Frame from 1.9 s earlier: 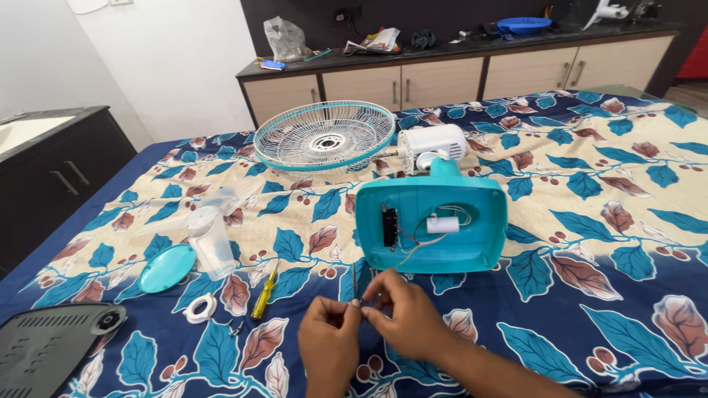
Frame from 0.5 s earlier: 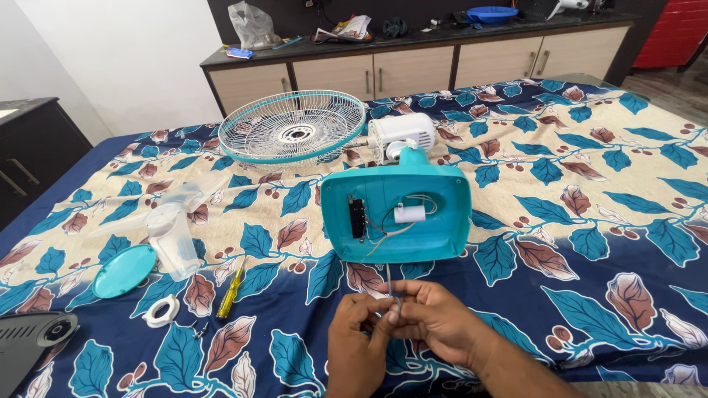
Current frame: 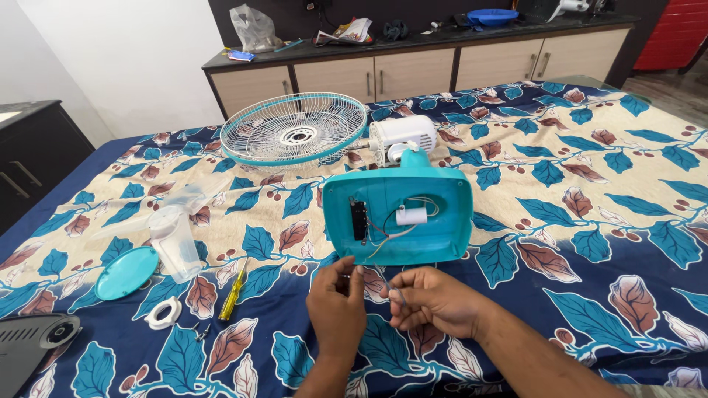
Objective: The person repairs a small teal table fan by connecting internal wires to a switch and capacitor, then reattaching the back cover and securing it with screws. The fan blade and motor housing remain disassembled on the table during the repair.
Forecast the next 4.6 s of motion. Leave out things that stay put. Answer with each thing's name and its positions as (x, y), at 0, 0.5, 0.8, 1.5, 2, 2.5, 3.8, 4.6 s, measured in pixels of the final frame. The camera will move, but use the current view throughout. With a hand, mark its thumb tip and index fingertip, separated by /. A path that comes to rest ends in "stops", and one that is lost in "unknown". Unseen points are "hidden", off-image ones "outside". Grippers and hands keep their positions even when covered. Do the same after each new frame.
small metal scissors: (391, 290) (385, 282) (383, 282) (379, 280) (419, 281) (484, 276) (490, 279) (490, 279)
left hand: (360, 267)/(351, 258) (362, 267)/(359, 263) (362, 266)/(360, 265) (362, 266)/(358, 267) (278, 257)/(283, 259) (331, 261)/(320, 252) (369, 266)/(363, 258) (369, 266)/(364, 264)
right hand: (393, 292)/(389, 297) (389, 280)/(381, 289) (387, 279)/(380, 289) (381, 284)/(387, 292) (434, 296)/(425, 280) (511, 280)/(490, 274) (376, 257)/(371, 262) (376, 255)/(371, 262)

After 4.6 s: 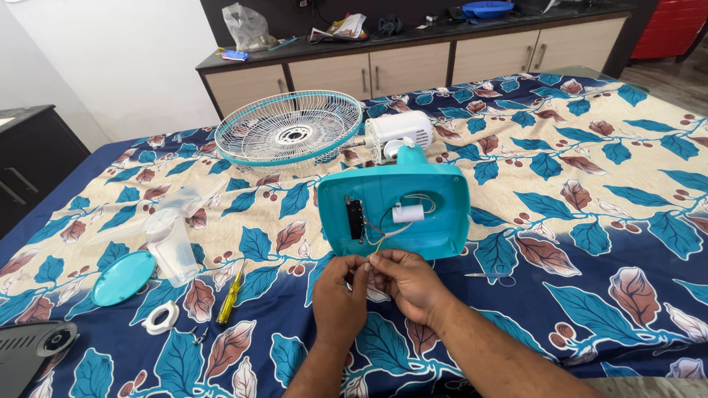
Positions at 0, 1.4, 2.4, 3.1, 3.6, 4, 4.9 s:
thin pale fan wire: (381, 241) (372, 232) (366, 221) (366, 219) (365, 213) stops
left hand: (368, 266)/(363, 264) (365, 265)/(356, 253) (362, 265)/(328, 236) stops
right hand: (375, 255)/(371, 262) (376, 254)/(373, 246) (365, 217)/(365, 217) (367, 216)/(368, 216) (366, 213)/(367, 201) (363, 211)/(361, 198) (366, 212)/(367, 208)

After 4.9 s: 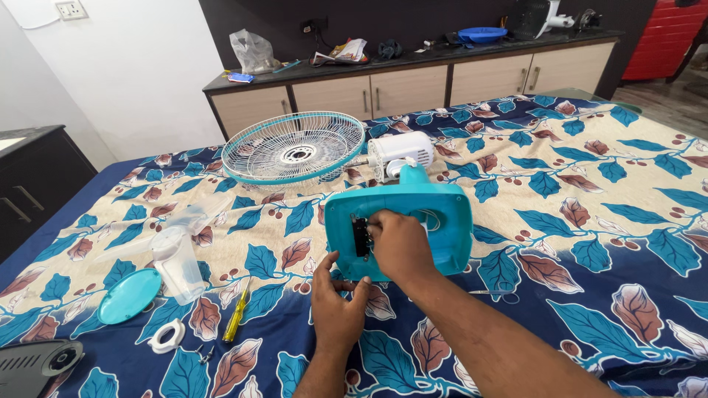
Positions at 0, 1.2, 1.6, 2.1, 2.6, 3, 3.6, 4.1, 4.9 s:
small metal scissors: (496, 293) (496, 293) (496, 293) (496, 293) (492, 293) (501, 293) (504, 310) (381, 292) (195, 334)
left hand: (366, 280)/(336, 253) (366, 279)/(335, 254) (365, 279)/(335, 253) (359, 278)/(333, 256) (393, 296)/(385, 288) (407, 319)/(398, 308) (408, 319)/(400, 309) (355, 318)/(349, 328) (144, 340)/(132, 344)
right hand: (371, 227)/(372, 224) (370, 225)/(377, 230) (376, 231)/(375, 210) (483, 256)/(489, 240) (492, 295)/(498, 289) (512, 311)/(508, 288) (516, 321)/(517, 307) (375, 318)/(375, 281) (271, 345)/(277, 322)

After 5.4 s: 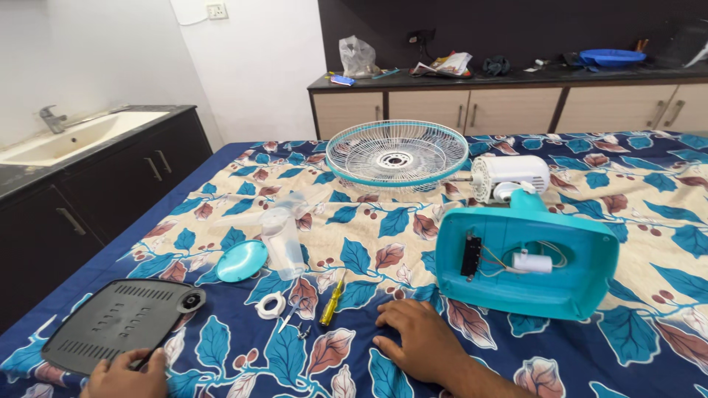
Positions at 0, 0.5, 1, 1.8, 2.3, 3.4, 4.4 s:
black vented base cover: (117, 324) (123, 341) (80, 339) (519, 304) (614, 284) (605, 274) (596, 282)
teal table fan body: (524, 243) (524, 243) (524, 243) (524, 243) (524, 243) (559, 220) (568, 224)
left hand: (160, 355)/(141, 357) (125, 364)/(109, 381) (99, 353)/(72, 362) (465, 354)/(413, 318) (480, 302)/(467, 294) (462, 283)/(445, 264) (467, 277)/(455, 261)
right hand: (376, 344)/(383, 325) (377, 346)/(383, 328) (381, 348)/(388, 329) (505, 332)/(493, 307) (599, 308)/(621, 291) (587, 308)/(635, 280) (586, 309)/(632, 280)

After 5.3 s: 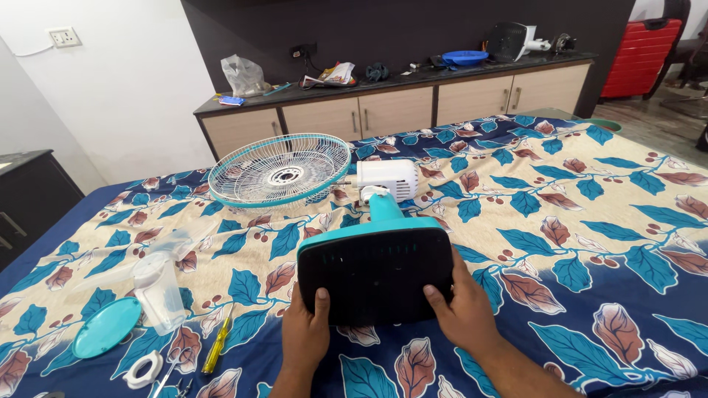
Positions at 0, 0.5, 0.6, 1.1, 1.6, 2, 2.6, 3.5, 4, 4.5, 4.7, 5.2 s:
black vented base cover: (376, 276) (376, 277) (376, 277) (377, 275) (381, 288) (353, 273) (377, 323) (373, 280) (374, 279) (378, 278) stops
teal table fan body: (383, 221) (383, 225) (383, 224) (381, 223) (398, 237) (398, 237) (398, 237) (373, 248) (377, 235) (380, 228) stops
left hand: (324, 286)/(313, 273) (321, 287)/(298, 262) (322, 285)/(314, 273) (321, 286)/(314, 273) (315, 295)/(306, 279) (308, 318)/(302, 290) (307, 334)/(308, 302) (325, 309)/(300, 298) (330, 305)/(299, 295) (332, 303)/(312, 290) (333, 303)/(314, 295) (332, 303)/(317, 294)
right hand: (426, 285)/(450, 241) (412, 294)/(461, 241) (412, 293)/(456, 240) (409, 295)/(447, 243) (425, 298)/(450, 266) (415, 335)/(404, 299) (438, 307)/(432, 280) (430, 295)/(455, 273) (434, 289)/(453, 274) (441, 279)/(435, 258) stops

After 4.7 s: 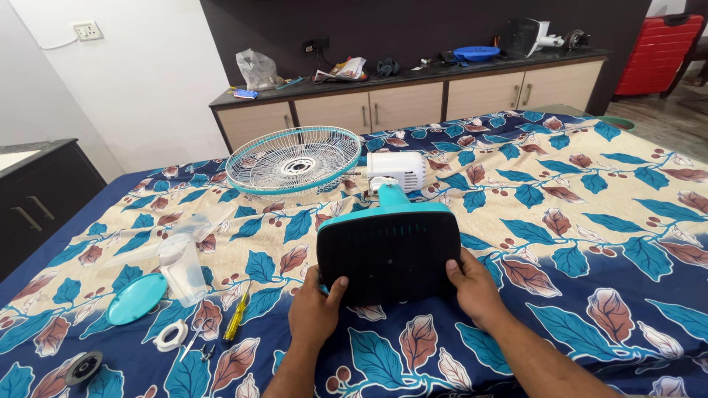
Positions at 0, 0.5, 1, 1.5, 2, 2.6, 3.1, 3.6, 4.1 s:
left hand: (345, 277)/(327, 271) (344, 277)/(330, 270) (335, 237)/(339, 238) (334, 225)/(337, 231) (355, 281)/(343, 257) (355, 289)/(340, 258) (353, 293)/(337, 256) (262, 291)/(255, 286) (162, 357)/(160, 345)
right hand: (447, 259)/(440, 243) (448, 260)/(443, 243) (438, 231)/(440, 212) (425, 216)/(433, 210) (419, 256)/(431, 244) (411, 277)/(424, 234) (413, 279)/(429, 237) (411, 259)/(434, 240) (237, 358)/(237, 345)

